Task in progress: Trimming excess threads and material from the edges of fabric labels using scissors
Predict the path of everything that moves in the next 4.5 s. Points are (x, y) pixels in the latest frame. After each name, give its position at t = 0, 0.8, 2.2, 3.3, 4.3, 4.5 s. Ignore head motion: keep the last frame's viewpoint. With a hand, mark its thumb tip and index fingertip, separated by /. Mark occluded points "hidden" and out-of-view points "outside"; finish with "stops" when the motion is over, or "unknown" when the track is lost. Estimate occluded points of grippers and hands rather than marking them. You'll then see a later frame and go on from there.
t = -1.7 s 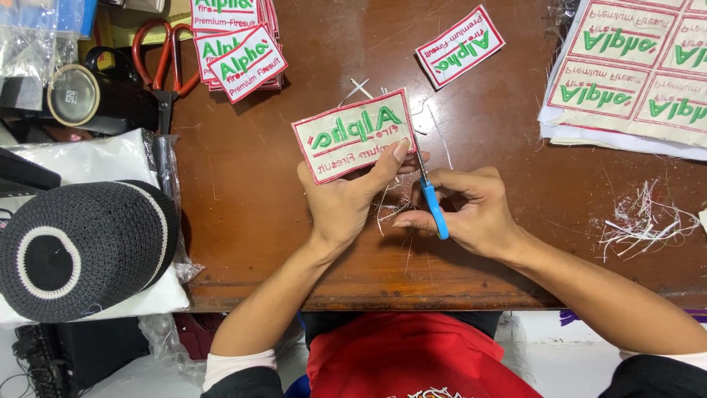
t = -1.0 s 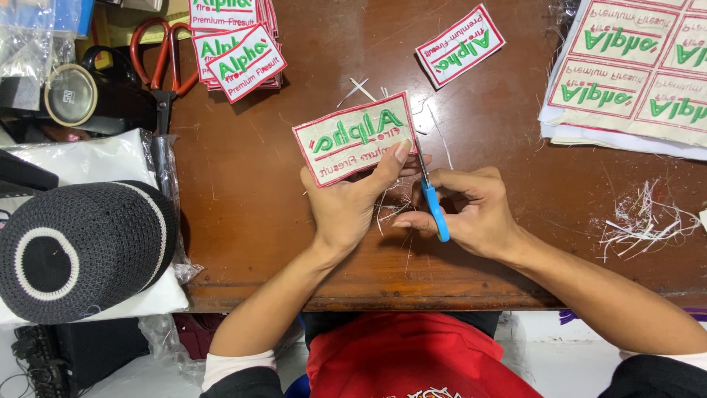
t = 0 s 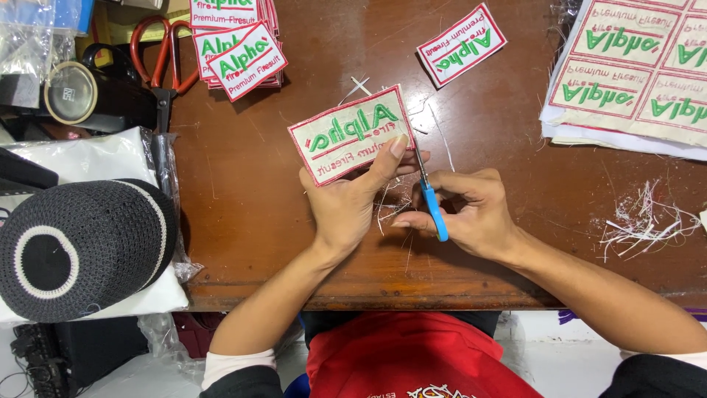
embroidered Alpha fabric label with red border: (351, 135) (353, 136) (360, 140) (359, 147) (369, 148) (352, 175)
left hand: (411, 145)/(397, 129) (410, 147)/(399, 132) (422, 155)/(402, 128) (409, 144)/(393, 133) (305, 153)/(363, 114) (361, 183)/(366, 156)

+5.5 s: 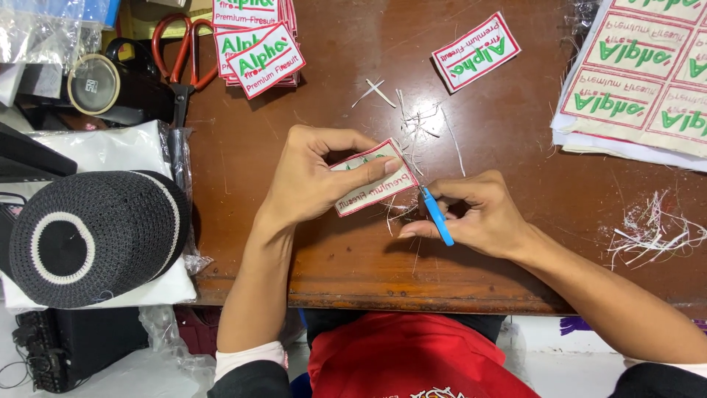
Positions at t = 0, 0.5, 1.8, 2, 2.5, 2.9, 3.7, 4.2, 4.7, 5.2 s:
embroidered Alpha fabric label with red border: (368, 178) (367, 181) (369, 189) (369, 190) (369, 189) (371, 192) (373, 193) (376, 196) (375, 190) (383, 171)
small blue-handled scissors: (428, 198) (426, 198) (427, 197) (427, 197) (427, 198) (427, 198) (429, 198) (429, 198) (447, 168) (493, 144)
left hand: (393, 166)/(392, 159) (394, 166)/(393, 159) (395, 165)/(395, 155) (395, 165)/(395, 154) (395, 166)/(394, 156) (395, 170)/(396, 157) (402, 169)/(403, 156) (402, 174)/(406, 160) (398, 166)/(399, 153) (393, 157)/(391, 136)
right hand: (408, 229)/(424, 216) (408, 229)/(427, 218) (403, 227)/(422, 215) (404, 224)/(424, 218) (403, 227)/(425, 217) (405, 224)/(424, 216) (403, 225)/(423, 217) (404, 225)/(423, 215) (417, 196)/(429, 190) (452, 166)/(461, 151)

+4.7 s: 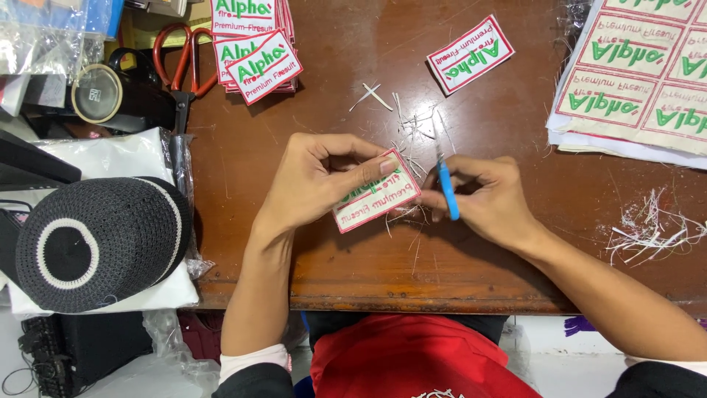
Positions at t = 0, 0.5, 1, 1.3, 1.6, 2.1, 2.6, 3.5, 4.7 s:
embroidered Alpha fabric label with red border: (371, 191) (379, 173) (415, 183) (408, 186) (410, 182) (423, 167) (401, 155) (363, 176) (364, 172)
small blue-handled scissors: (443, 169) (487, 145) (470, 166) (460, 168) (464, 166) (478, 159) (483, 156) (437, 196) (432, 197)
left hand: (393, 167)/(394, 155) (389, 159)/(386, 139) (421, 171)/(423, 160) (402, 142)/(404, 144) (373, 133)/(373, 151) (412, 171)/(409, 164) (425, 176)/(424, 170) (392, 165)/(388, 151) (392, 158)/(388, 144)
right hand: (414, 198)/(425, 191) (447, 167)/(456, 152) (435, 173)/(447, 157) (430, 183)/(441, 165) (436, 182)/(446, 166) (443, 172)/(455, 152) (432, 188)/(440, 166) (418, 238)/(427, 216) (413, 235)/(423, 219)

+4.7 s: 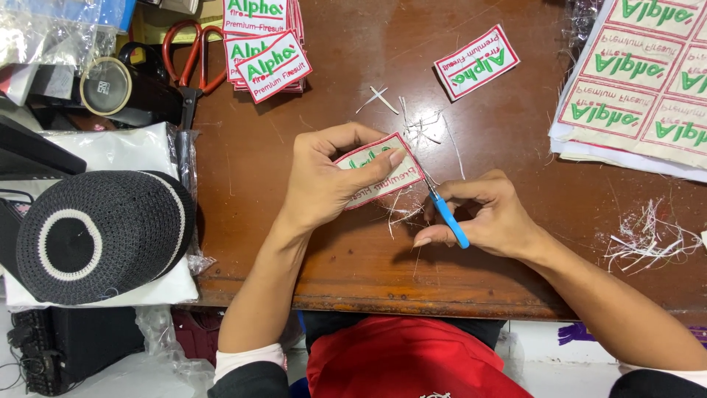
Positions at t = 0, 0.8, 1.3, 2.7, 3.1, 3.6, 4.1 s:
right hand: (419, 236)/(429, 221) (417, 227)/(432, 219) (418, 226)/(433, 216) (413, 229)/(430, 218) (418, 225)/(432, 215) stops

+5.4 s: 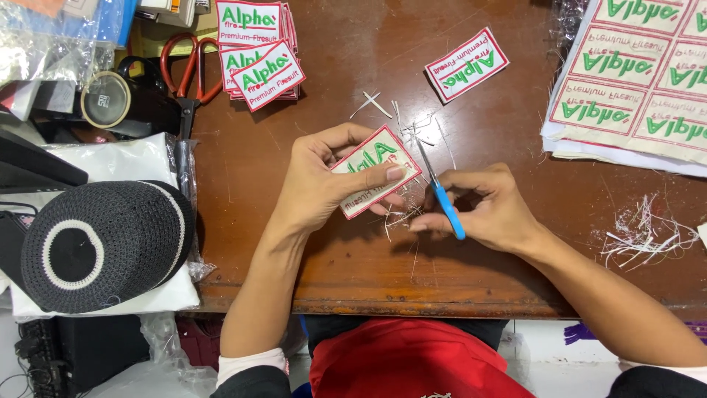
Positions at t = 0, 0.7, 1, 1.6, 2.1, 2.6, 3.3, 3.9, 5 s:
embroidered Alpha fabric label with red border: (370, 171) (351, 170) (349, 168) (350, 167) (349, 168) (349, 168) (351, 168) stops
left hand: (401, 174)/(393, 146) (383, 166)/(377, 142) (384, 167)/(378, 143) (385, 163)/(377, 143) (385, 164)/(376, 146) (381, 165)/(372, 150) (386, 170)/(373, 150) stops
right hand: (411, 227)/(426, 216) (414, 233)/(430, 222) (414, 231)/(430, 220) (414, 231)/(430, 222) (408, 223)/(428, 213) (404, 217)/(426, 207) (413, 202)/(432, 189) (432, 190)/(437, 187) (412, 198)/(433, 191)

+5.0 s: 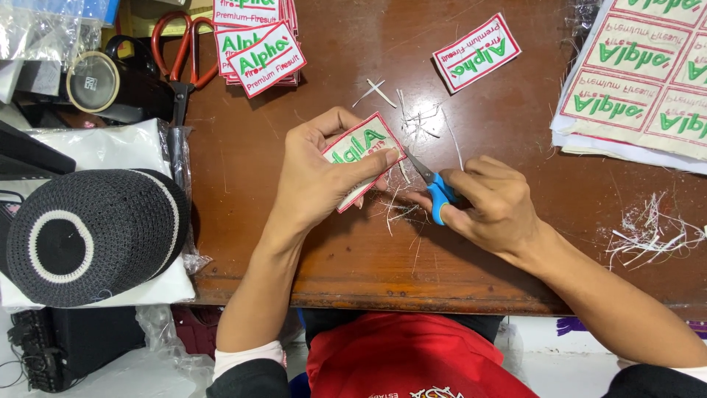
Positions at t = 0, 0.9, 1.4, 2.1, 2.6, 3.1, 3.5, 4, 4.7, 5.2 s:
embroidered Alpha fabric label with red border: (360, 160) (359, 161) (389, 183) (357, 158) (358, 160) (359, 158) (358, 153) (376, 145) (405, 142) (393, 137)
small blue-handled scissors: (434, 184) (439, 177) (469, 155) (436, 186) (435, 183) (436, 182) (448, 168) (467, 161) (502, 121) (497, 125)
left hand: (394, 159)/(379, 140) (393, 160)/(380, 141) (420, 191)/(414, 168) (391, 159)/(375, 138) (393, 159)/(378, 138) (395, 157)/(380, 139) (395, 149)/(376, 136) (400, 149)/(392, 130) (407, 137)/(409, 113) (389, 131)/(401, 105)
right hand: (417, 193)/(438, 186) (425, 189)/(442, 181) (431, 174)/(439, 174) (415, 202)/(437, 191) (418, 194)/(437, 188) (425, 191)/(441, 185) (419, 202)/(437, 198) (427, 182)/(438, 175) (452, 147)/(473, 135) (464, 171)/(535, 162)

